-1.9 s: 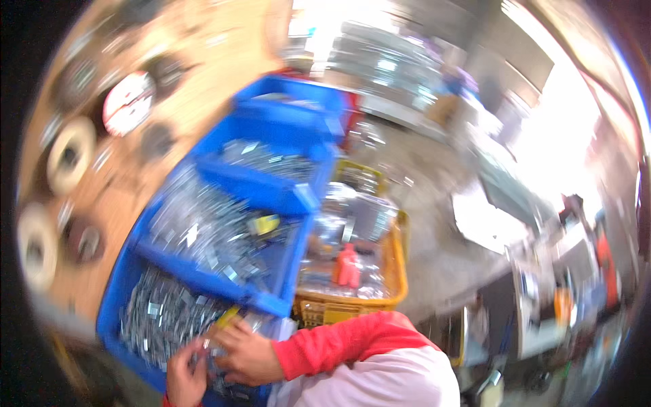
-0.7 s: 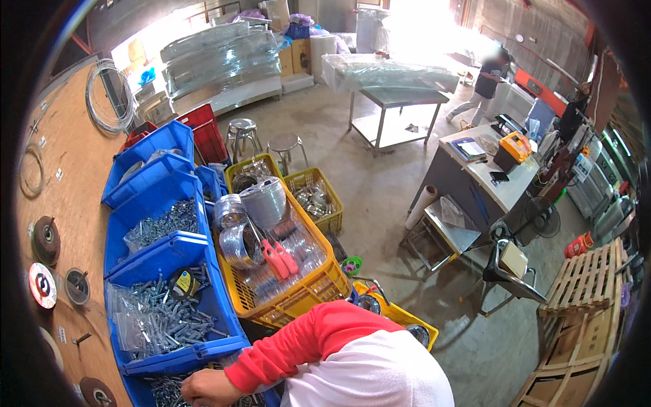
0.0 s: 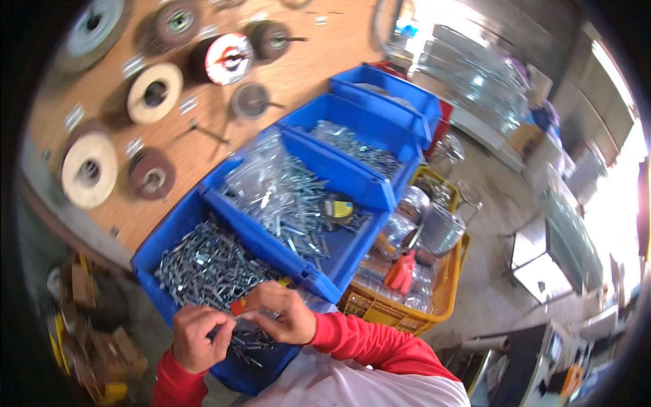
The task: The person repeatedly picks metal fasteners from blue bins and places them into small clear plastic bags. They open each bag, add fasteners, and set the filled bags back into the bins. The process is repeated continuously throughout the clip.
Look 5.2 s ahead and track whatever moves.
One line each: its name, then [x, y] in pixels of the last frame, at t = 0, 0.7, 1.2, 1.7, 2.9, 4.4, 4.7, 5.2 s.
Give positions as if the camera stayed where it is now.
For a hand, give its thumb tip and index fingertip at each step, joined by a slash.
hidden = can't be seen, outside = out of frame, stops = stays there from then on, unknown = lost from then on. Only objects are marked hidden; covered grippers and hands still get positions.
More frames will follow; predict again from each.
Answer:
small clear zip bag with fasteners: [240, 324] [253, 301] [263, 304] [271, 187] [255, 173] [255, 173] hidden hidden
small clear zip bag: hidden hidden hidden hidden [284, 301] [288, 239] [195, 235] [193, 243]
stack of empty clear zip bags: [317, 304] [317, 304] [317, 304] [317, 304] [314, 330] [282, 318] stops
left hand: [231, 323]/[225, 325] [226, 312]/[224, 315] [234, 314]/[232, 315] [232, 180]/[244, 191] [280, 304]/[276, 304] [255, 280]/[243, 280] [210, 252]/[215, 255] [189, 227]/[189, 232]
right hand: [248, 320]/[247, 315] [258, 283]/[262, 285] [273, 277]/[277, 287] [289, 146]/[291, 161] [328, 317]/[334, 314] [296, 254]/[305, 254] [221, 264]/[215, 251] [193, 246]/[191, 231]

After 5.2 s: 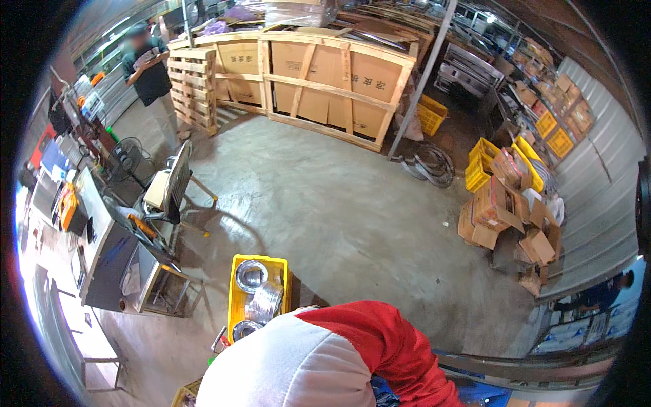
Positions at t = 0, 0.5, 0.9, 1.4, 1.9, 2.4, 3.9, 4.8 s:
right hand: outside outside outside outside [367, 389]/[376, 394] [369, 385]/[374, 390] outside outside

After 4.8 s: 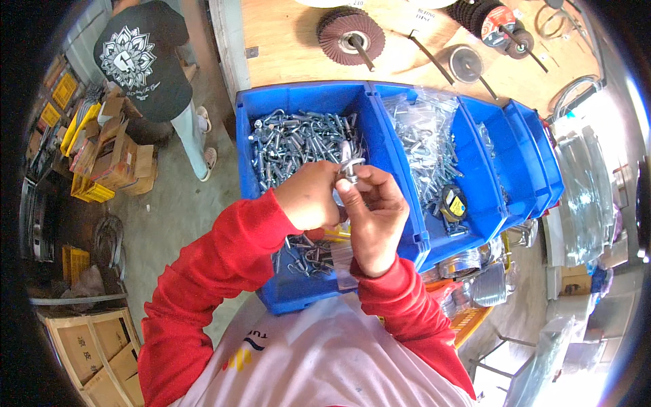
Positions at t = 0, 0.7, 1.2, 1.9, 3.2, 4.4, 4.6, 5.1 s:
small clear zip bag: [341, 198] [351, 221] [338, 192] [346, 191] [369, 195] [342, 198] stops
handful of metal hook bolts: [348, 165] [361, 167] [341, 193] hidden hidden hidden hidden hidden
left hand: [334, 213]/[347, 191] [349, 232]/[355, 206] [330, 210]/[353, 192] [330, 190]/[350, 169] [366, 208]/[377, 183] [330, 202]/[346, 172] stops
right hand: [337, 186]/[350, 172] [347, 190]/[362, 187] [350, 225]/[355, 212] [433, 221]/[436, 224] [384, 188]/[391, 178] [472, 205]/[473, 203] [482, 199]/[483, 197] [515, 207]/[508, 206]

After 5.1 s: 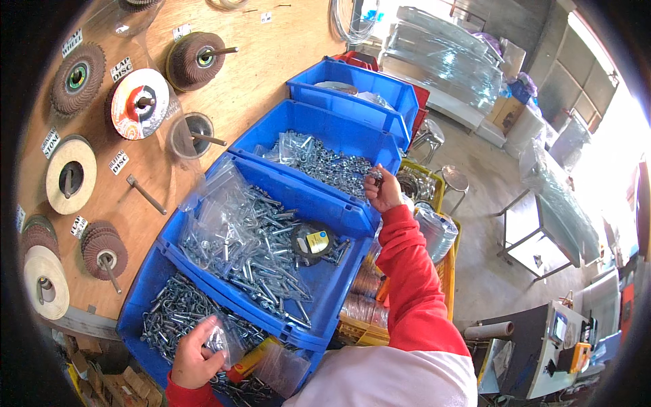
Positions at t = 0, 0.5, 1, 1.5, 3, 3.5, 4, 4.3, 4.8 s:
small clear zip bag: [224, 342] [223, 342] [227, 339] [252, 326] [219, 341] [228, 349] [255, 365] [258, 357] [269, 331]
handful of small metal nuts: [374, 178] [377, 183] [341, 220] [217, 338] hidden hidden hidden hidden hidden
left hand: [222, 355]/[212, 320] [220, 356]/[211, 319] [225, 348]/[219, 319] [240, 345]/[235, 326] [185, 374]/[187, 367] [216, 374]/[206, 362] [233, 381]/[227, 384] [228, 376]/[221, 381] [236, 355]/[223, 362]
right hand: [379, 163]/[372, 170] [406, 166]/[372, 161] [352, 188]/[331, 201] [211, 308]/[209, 324] [218, 329]/[207, 320] [216, 353]/[215, 350] [238, 371]/[241, 367] [252, 360]/[256, 356] [276, 323]/[282, 326]

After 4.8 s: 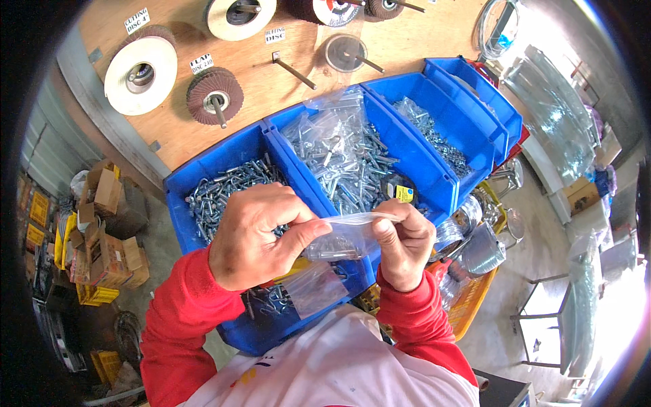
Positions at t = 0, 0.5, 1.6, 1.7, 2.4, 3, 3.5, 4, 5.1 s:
small clear zip bag: [343, 237] [362, 150] [383, 192] [383, 192] [334, 134] stops
stack of empty clear zip bags: [314, 289] [314, 289] [314, 289] [314, 289] [314, 289] [325, 293] [322, 308] [300, 295] [317, 284]
left hand: [327, 228]/[305, 230] [323, 140]/[322, 140] [359, 176]/[350, 171] [358, 176]/[348, 172] [306, 163]/[298, 169] [320, 280]/[314, 274] [325, 285]/[305, 283] [310, 275]/[290, 274] [313, 272]/[297, 278]
right hand: [374, 220]/[373, 228] [385, 130]/[381, 136] [407, 165]/[413, 166] [408, 165]/[414, 166] [364, 115]/[374, 108] [338, 299]/[350, 275] [346, 283]/[354, 255] [354, 240]/[350, 230] [330, 257]/[335, 221]

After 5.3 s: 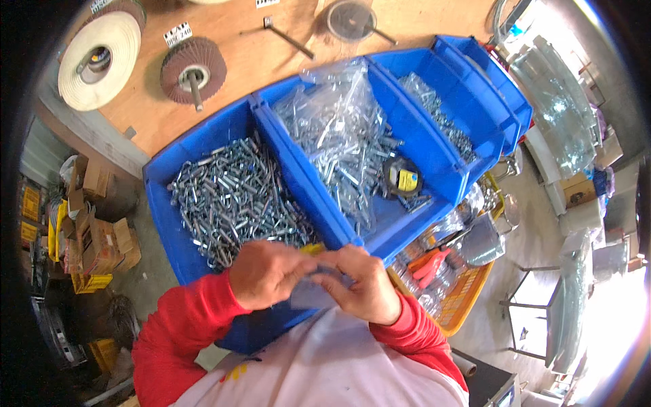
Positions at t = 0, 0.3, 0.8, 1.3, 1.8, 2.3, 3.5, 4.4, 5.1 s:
small clear zip bag: hidden [281, 249] [229, 255] [239, 278] [225, 263] [249, 289] [220, 220] [215, 215] [211, 214]
stack of empty clear zip bags: [314, 289] [285, 300] [284, 293] hidden hidden hidden [292, 288] stops
yellow spray can with red cap: [308, 250] [308, 250] [308, 250] [308, 250] [308, 250] [308, 250] [282, 266] [426, 263] [381, 287]
left hand: [311, 263]/[305, 264] [264, 223]/[271, 229] [212, 240]/[219, 230] [246, 298]/[246, 292] [261, 304]/[249, 306] [247, 299]/[245, 301] [218, 233]/[205, 205] [216, 223]/[210, 201] [219, 222]/[213, 204]
right hand: [314, 285]/[314, 265] [303, 285]/[306, 275] [311, 279]/[320, 273] [255, 299]/[250, 279] [252, 291]/[260, 284] [249, 288]/[255, 288] [293, 268]/[283, 253] [437, 259]/[460, 251] [298, 243]/[302, 233]

